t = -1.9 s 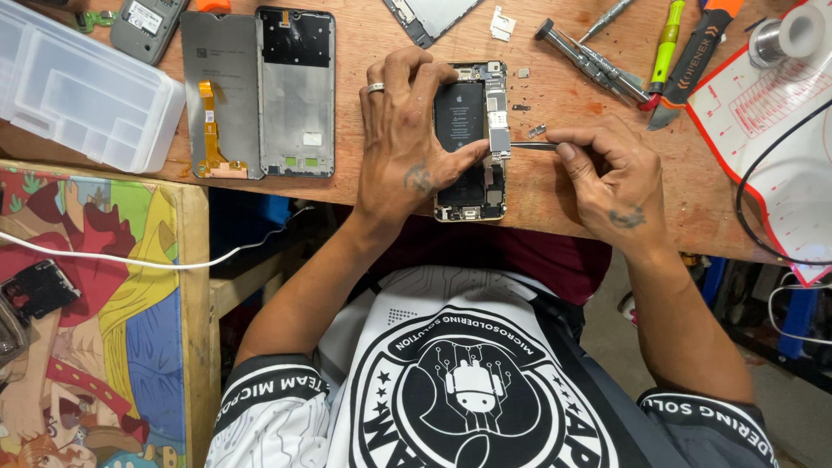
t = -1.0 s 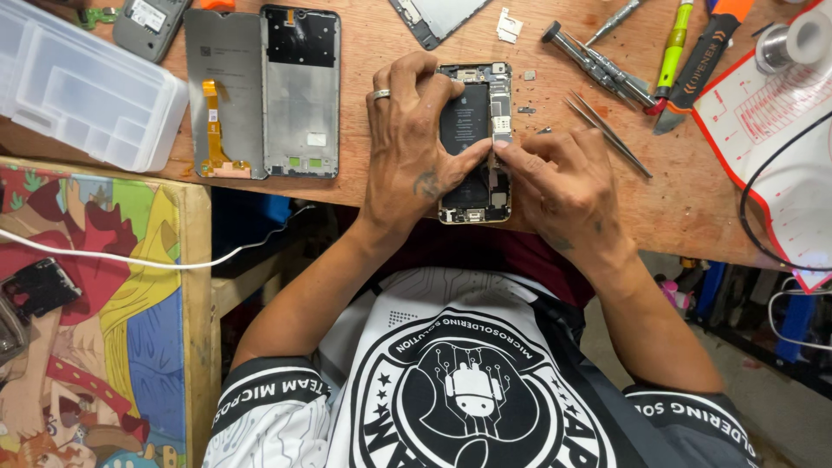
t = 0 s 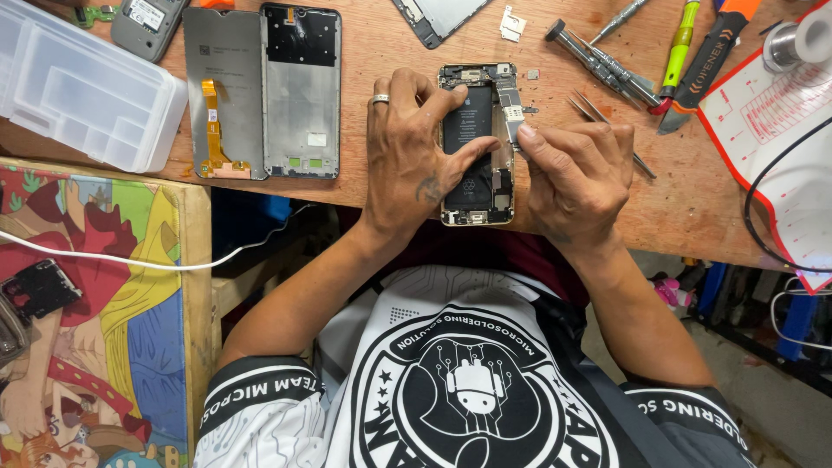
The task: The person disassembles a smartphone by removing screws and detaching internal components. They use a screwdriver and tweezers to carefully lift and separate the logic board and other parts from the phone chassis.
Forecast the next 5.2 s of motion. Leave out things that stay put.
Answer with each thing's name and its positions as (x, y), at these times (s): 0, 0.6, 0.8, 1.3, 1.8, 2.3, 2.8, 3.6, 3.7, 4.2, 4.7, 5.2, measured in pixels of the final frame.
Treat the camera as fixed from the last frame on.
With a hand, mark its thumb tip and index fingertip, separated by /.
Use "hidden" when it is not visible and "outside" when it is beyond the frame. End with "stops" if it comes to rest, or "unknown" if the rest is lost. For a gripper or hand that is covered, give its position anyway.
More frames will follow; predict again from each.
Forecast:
left hand: (498, 147)/(462, 94) (499, 144)/(463, 96) (499, 146)/(463, 97) (500, 143)/(451, 88) (497, 139)/(445, 69) (499, 143)/(466, 82) (473, 82)/(466, 79) (494, 93)/(489, 77) (495, 88)/(489, 74) (477, 81)/(491, 65) (478, 85)/(496, 55) (476, 93)/(495, 52)
right hand: (523, 141)/(521, 130) (520, 140)/(527, 130) (523, 137)/(529, 129) (526, 169)/(520, 150) (523, 171)/(526, 155) (515, 175)/(527, 155) (512, 177)/(528, 155) (513, 172)/(528, 153) (512, 171)/(528, 152) (508, 174)/(525, 154) stops

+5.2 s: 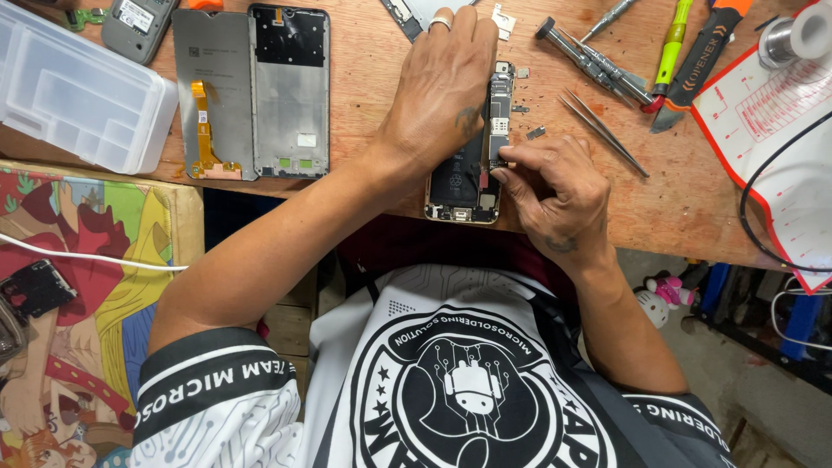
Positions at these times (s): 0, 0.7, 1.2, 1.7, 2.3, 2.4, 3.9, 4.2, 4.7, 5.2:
left hand: (464, 91)/(480, 49) (485, 66)/(480, 63) (487, 72)/(481, 64) (466, 67)/(466, 63) (448, 40)/(454, 45) (459, 55)/(474, 49) (477, 74)/(469, 65) (477, 73)/(468, 66) (477, 75)/(466, 69) (492, 70)/(467, 52)
right hand: (495, 173)/(508, 152) (494, 172)/(506, 154) (492, 173)/(505, 155) (489, 172)/(503, 154) (490, 172)/(501, 156) (488, 172)/(499, 156) (505, 71)/(511, 69) (501, 79)/(513, 74) (511, 70)/(519, 72) (509, 101)/(521, 83)

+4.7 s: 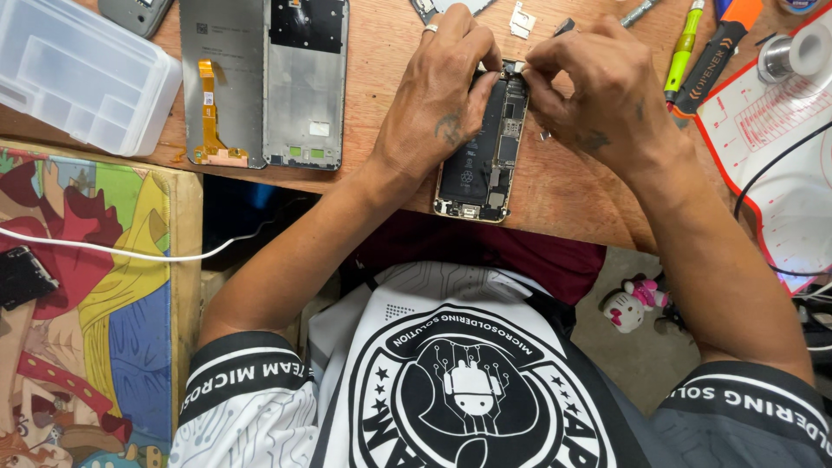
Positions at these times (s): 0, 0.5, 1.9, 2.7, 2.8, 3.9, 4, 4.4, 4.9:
opened smartphone chassis with battery: (482, 140) (482, 139) (496, 141) stops
L-shaped phone logic board: (512, 121) (511, 119) (542, 105) (533, 114) (533, 114) (535, 108) (535, 103) (537, 88) (536, 93)
left hand: (499, 76)/(490, 68) (515, 72)/(493, 52) (494, 48)/(475, 59) (490, 46)/(474, 59) (491, 48)/(476, 61) (491, 49)/(476, 59) (492, 51)/(480, 59) (485, 80)/(490, 60) (496, 73)/(489, 55)
right hand: (533, 73)/(543, 75) (532, 104)/(546, 86) (553, 132)/(590, 121) (532, 154)/(562, 138) (524, 149)/(556, 127) (535, 128)/(565, 128) (541, 122)/(567, 124) (550, 101)/(579, 116) (541, 108)/(573, 118)

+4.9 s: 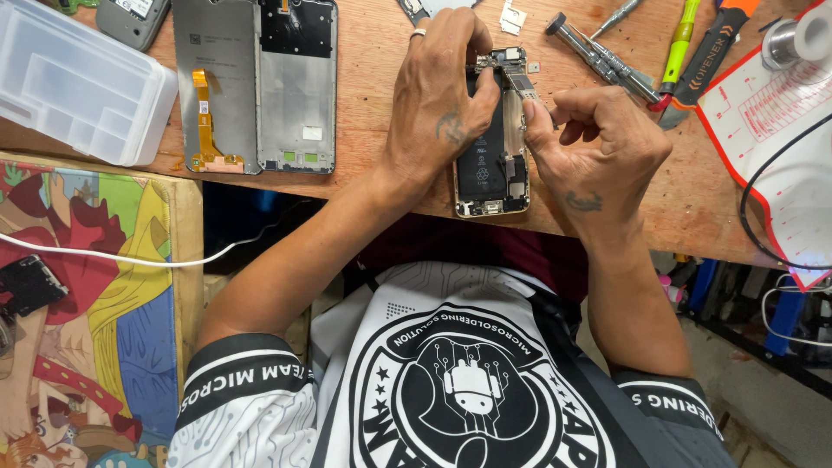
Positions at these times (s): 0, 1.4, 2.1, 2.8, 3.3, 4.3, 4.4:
L-shaped phone logic board: (524, 88) (514, 99) (511, 100) (519, 98) (561, 101) (520, 134) (519, 137)
left hand: (484, 69)/(476, 51) (484, 75)/(484, 54) (481, 82)/(489, 54) (472, 100)/(484, 50) (466, 47)/(465, 29) (512, 137)/(482, 77) (506, 139)/(475, 75)
right hand: (530, 103)/(562, 113) (506, 126)/(537, 128) (511, 124)/(537, 127) (527, 120)/(550, 124) (602, 126)/(588, 127) (585, 131)/(571, 131) (587, 129)/(569, 131)

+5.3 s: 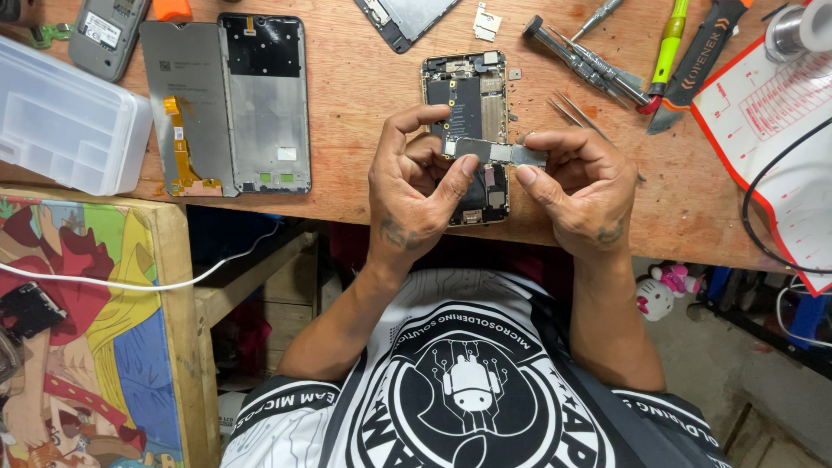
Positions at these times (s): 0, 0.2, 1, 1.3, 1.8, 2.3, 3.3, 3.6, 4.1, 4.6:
opened smartphone chassis with battery: (465, 135) (465, 135) (465, 135) (465, 135) (465, 135) (465, 135) (442, 131) (428, 123) stops
L-shaped phone logic board: (489, 151) (490, 153) (490, 162) (486, 161) (477, 164) (510, 142) (565, 135) (565, 134) (558, 124) (561, 121)
left hand: (473, 162)/(444, 109) (471, 162)/(443, 112) (473, 156)/(434, 121) (461, 146)/(425, 117) (462, 145)/(420, 107) (450, 130)/(434, 102) (483, 177)/(438, 84) (472, 174)/(429, 83) (479, 171)/(426, 87) (471, 178)/(434, 84)
right hand: (523, 171)/(536, 141) (523, 172)/(537, 143) (522, 176)/(535, 146) (515, 176)/(526, 145) (487, 192)/(504, 160) (514, 169)/(537, 142) (559, 172)/(584, 169) (562, 163)/(583, 167) (548, 148)/(576, 151) (549, 139)/(572, 137)

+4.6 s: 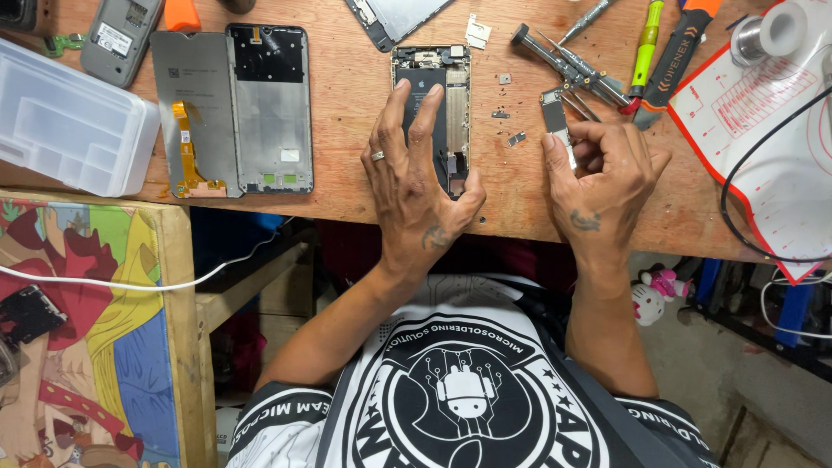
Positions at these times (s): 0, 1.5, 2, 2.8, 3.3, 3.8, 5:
L-shaped phone logic board: (556, 124) (564, 123) (570, 130) (584, 117) (587, 132) stops
metal tweezers: (593, 120) (593, 120) (593, 120) (593, 120) (619, 107) (616, 113) (634, 140)
left hand: (471, 179)/(434, 88) (454, 167)/(440, 141) (445, 160)/(441, 149) (443, 155)/(441, 145) (457, 168)/(443, 153) (439, 175)/(442, 149) (461, 182)/(390, 97)
right hand: (545, 140)/(568, 139) (560, 148)/(577, 136) (571, 149)/(587, 148) (580, 133)/(589, 131) (625, 134)/(637, 113) (626, 130)/(632, 128) (642, 159)/(649, 144)

